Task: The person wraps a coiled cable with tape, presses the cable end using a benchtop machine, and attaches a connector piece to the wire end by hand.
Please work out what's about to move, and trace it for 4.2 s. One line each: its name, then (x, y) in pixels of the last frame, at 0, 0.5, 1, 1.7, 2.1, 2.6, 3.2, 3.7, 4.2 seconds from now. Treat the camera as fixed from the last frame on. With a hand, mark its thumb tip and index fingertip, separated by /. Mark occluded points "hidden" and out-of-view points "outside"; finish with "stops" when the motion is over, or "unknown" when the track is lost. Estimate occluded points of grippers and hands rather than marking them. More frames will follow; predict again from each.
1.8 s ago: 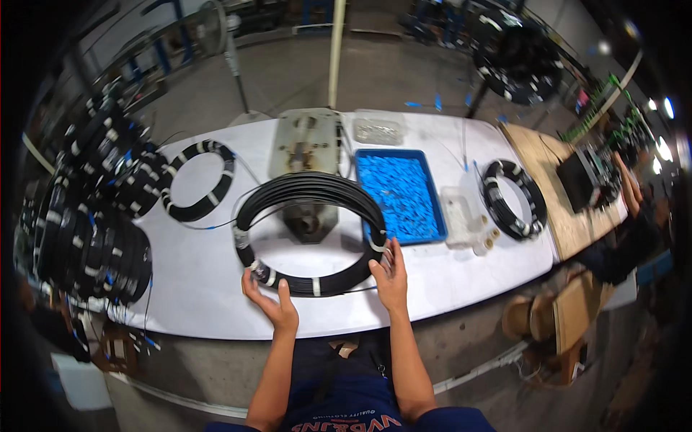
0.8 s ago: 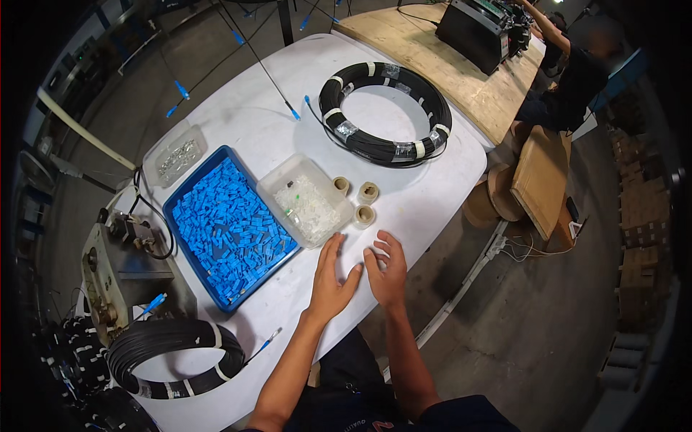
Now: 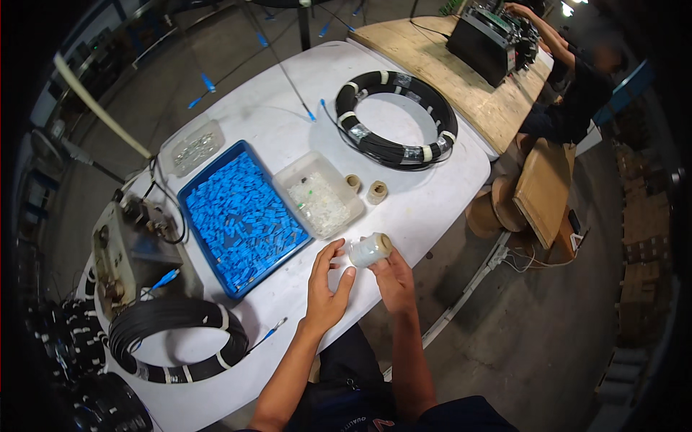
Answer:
black cable coil with white bands: (178, 340) (178, 340) (178, 340) (178, 340) (176, 336) (182, 325) (180, 353) (186, 358) (186, 359)
roll of clear wrapping tape: (370, 249) (280, 343) (216, 374) (192, 370) (158, 348) (162, 342) (182, 370) (198, 384) (198, 385)
left hand: (354, 271)/(341, 240) (280, 346)/(272, 329) (202, 368)/(202, 362) (172, 354)/(169, 346) (135, 339)/(116, 324) (117, 316)/(122, 310) (128, 363)/(126, 357) (120, 360)/(116, 351) (134, 363)/(135, 343)
right hand: (377, 260)/(373, 237) (286, 350)/(277, 309) (216, 368)/(221, 344) (193, 356)/(190, 345) (151, 332)/(151, 323) (159, 333)/(156, 318) (186, 363)/(180, 346) (208, 377)/(200, 359) (207, 380)/(198, 359)

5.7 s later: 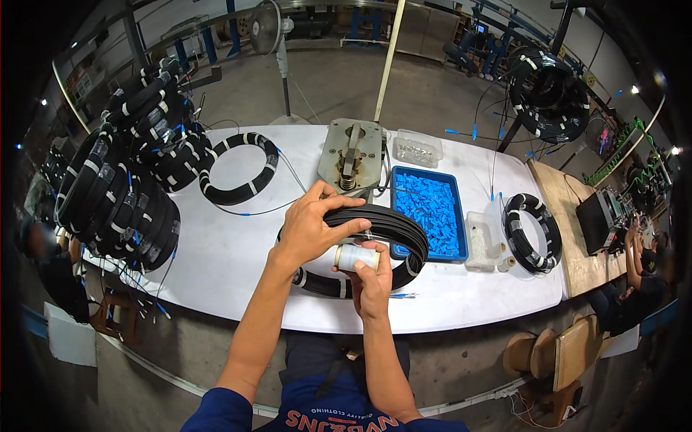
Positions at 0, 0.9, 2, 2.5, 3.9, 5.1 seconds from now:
roll of clear wrapping tape: (358, 258) hidden (364, 209) (351, 203) (356, 191) (356, 191)
left hand: (364, 228)/(357, 203) (348, 239)/(343, 211) (361, 242)/(354, 191) (349, 239)/(340, 193) (359, 231)/(337, 173) (351, 222)/(332, 211)
right hand: (359, 259)/(366, 245) (348, 235)/(355, 205) (380, 221)/(381, 200) (383, 272)/(375, 264) (357, 198)/(363, 183) (355, 199)/(368, 177)

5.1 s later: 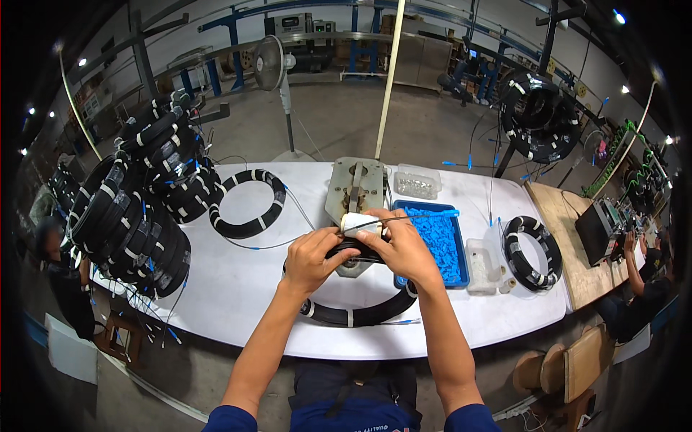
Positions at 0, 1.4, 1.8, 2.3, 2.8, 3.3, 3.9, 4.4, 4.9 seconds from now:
roll of clear wrapping tape: (361, 226) (358, 282) (364, 291) (370, 298) (367, 297) (367, 300) (355, 283) hidden hidden
left hand: (358, 254)/(340, 245) (358, 258)/(343, 245) (373, 261)/(348, 247) (367, 264)/(348, 246) (357, 267)/(360, 233) (350, 266)/(344, 241) (351, 266)/(345, 243) (353, 278)/(345, 254) (356, 267)/(347, 248)
right hand: (361, 233)/(372, 213) (364, 267)/(356, 266) (361, 276)/(356, 273) (363, 281)/(361, 271) (362, 280)/(358, 266) (361, 284)/(353, 272) (351, 279)/(348, 274) (358, 267)/(360, 249) (361, 269)/(365, 251)

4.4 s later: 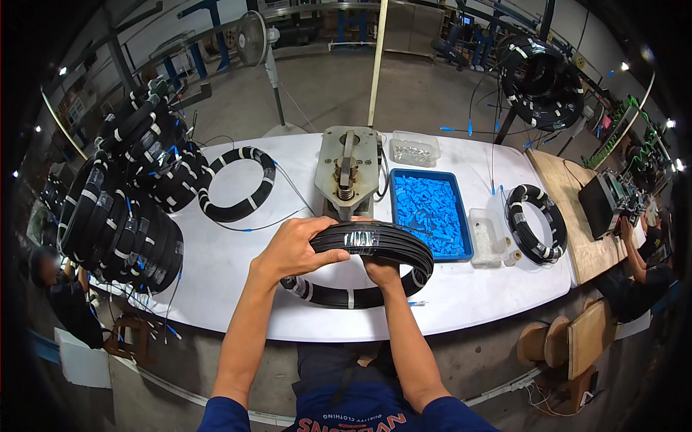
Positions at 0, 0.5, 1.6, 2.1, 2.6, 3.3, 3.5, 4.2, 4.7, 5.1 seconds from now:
roll of clear wrapping tape: hidden hidden hidden hidden hidden (363, 223) (365, 218) (360, 214) (361, 200) (368, 197)
left hand: (348, 259)/(338, 232) (350, 247)/(339, 226) (311, 207)/(308, 210) (367, 267)/(359, 225) (359, 266)/(357, 227) (356, 256)/(350, 236) (366, 255)/(355, 231) (358, 216)/(346, 206) (358, 205)/(348, 194) (373, 226)/(351, 189)
right hand: (352, 244)/(354, 225) (356, 247)/(359, 228) (350, 254)/(353, 234) (350, 261)/(354, 238) (347, 259)/(355, 233) (357, 233)/(363, 210) (362, 226)/(376, 203) (362, 227)/(380, 191) (397, 270)/(404, 232) (365, 220)/(370, 194)

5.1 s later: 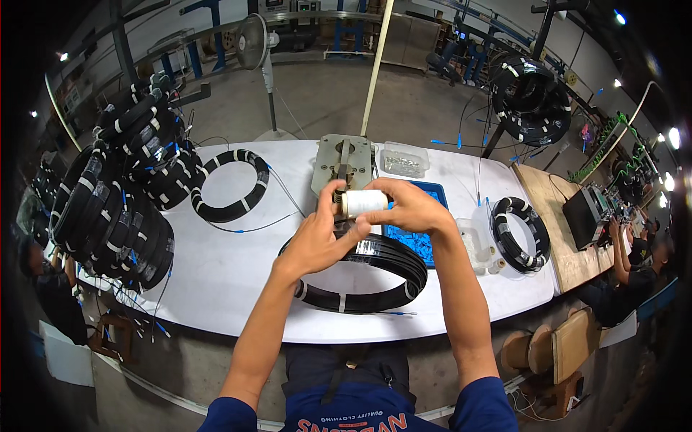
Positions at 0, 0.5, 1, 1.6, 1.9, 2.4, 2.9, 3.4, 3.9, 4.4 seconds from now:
roll of clear wrapping tape: (363, 203) (360, 248) (359, 272) (355, 287) (356, 287) (349, 287) hidden hidden hidden hidden
left hand: (367, 229)/(347, 195) (350, 244)/(359, 215) (359, 253)/(363, 223) (363, 252)/(368, 221) (360, 253)/(369, 220) (371, 270)/(360, 234) (357, 257)/(354, 237) (365, 255)/(367, 240) (371, 253)/(365, 237) (359, 247)/(356, 233)
right hand: (360, 224)/(365, 201) (349, 269)/(360, 233) (370, 255)/(358, 253) (360, 262)/(369, 254) (355, 262)/(343, 263) (353, 270)/(344, 272) (356, 260)/(355, 250) (370, 233)/(368, 233) (354, 250)/(357, 243) (352, 251)/(355, 246)

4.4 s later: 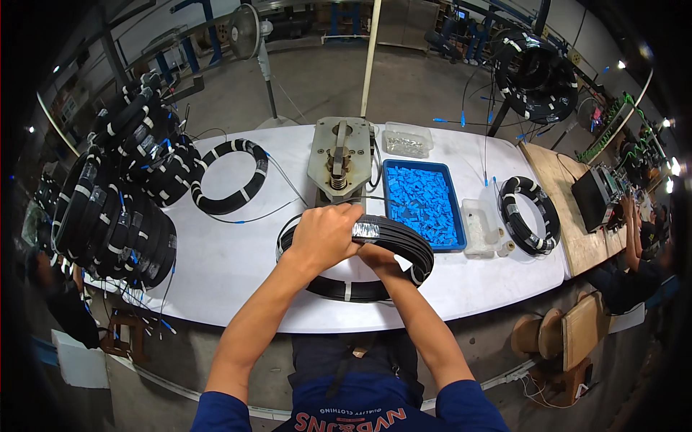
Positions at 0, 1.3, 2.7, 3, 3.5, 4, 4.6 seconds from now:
black cable coil with white bands: (356, 257) (350, 251) (341, 254) (333, 260) (350, 268) (350, 261) (342, 259)
left hand: (359, 233)/(356, 218) (339, 229)/(341, 192) (272, 216)/(292, 222) (250, 233)/(274, 236) (285, 279)/(309, 275) (320, 242)/(308, 209) (285, 257)/(282, 247)
right hand: (355, 236)/(358, 230) (369, 226)/(373, 189) (394, 259)/(400, 239) (385, 271)/(391, 253) (374, 269)/(374, 226) (430, 210)/(402, 191) (381, 245)/(389, 219)

